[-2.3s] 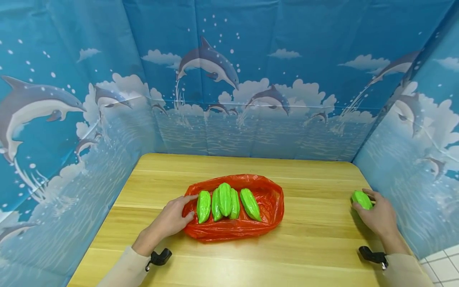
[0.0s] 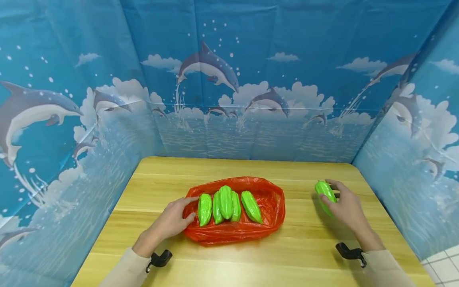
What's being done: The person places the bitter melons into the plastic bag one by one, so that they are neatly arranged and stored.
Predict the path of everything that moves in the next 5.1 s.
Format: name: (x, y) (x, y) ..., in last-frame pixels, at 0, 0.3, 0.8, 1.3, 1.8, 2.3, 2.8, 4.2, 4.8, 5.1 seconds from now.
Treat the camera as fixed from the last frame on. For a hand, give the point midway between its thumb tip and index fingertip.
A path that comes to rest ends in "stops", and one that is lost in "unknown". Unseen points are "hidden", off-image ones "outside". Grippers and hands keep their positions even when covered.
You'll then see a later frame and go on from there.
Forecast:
green bitter melon: (325, 194) (320, 194) (315, 193) (308, 192) (299, 190) (286, 191) (272, 191) (251, 192) (248, 195) (243, 201)
right hand: (330, 187) (325, 188) (319, 187) (312, 186) (303, 185) (291, 184) (276, 185) (254, 185) (251, 187) (250, 189)

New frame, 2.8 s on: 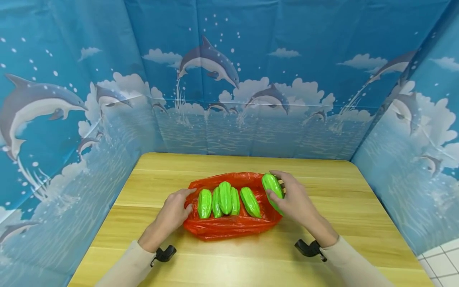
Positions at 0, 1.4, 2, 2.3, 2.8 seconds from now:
green bitter melon: (272, 187) (251, 187) (247, 191) (242, 197) (245, 202)
right hand: (275, 181) (254, 181) (251, 183) stops

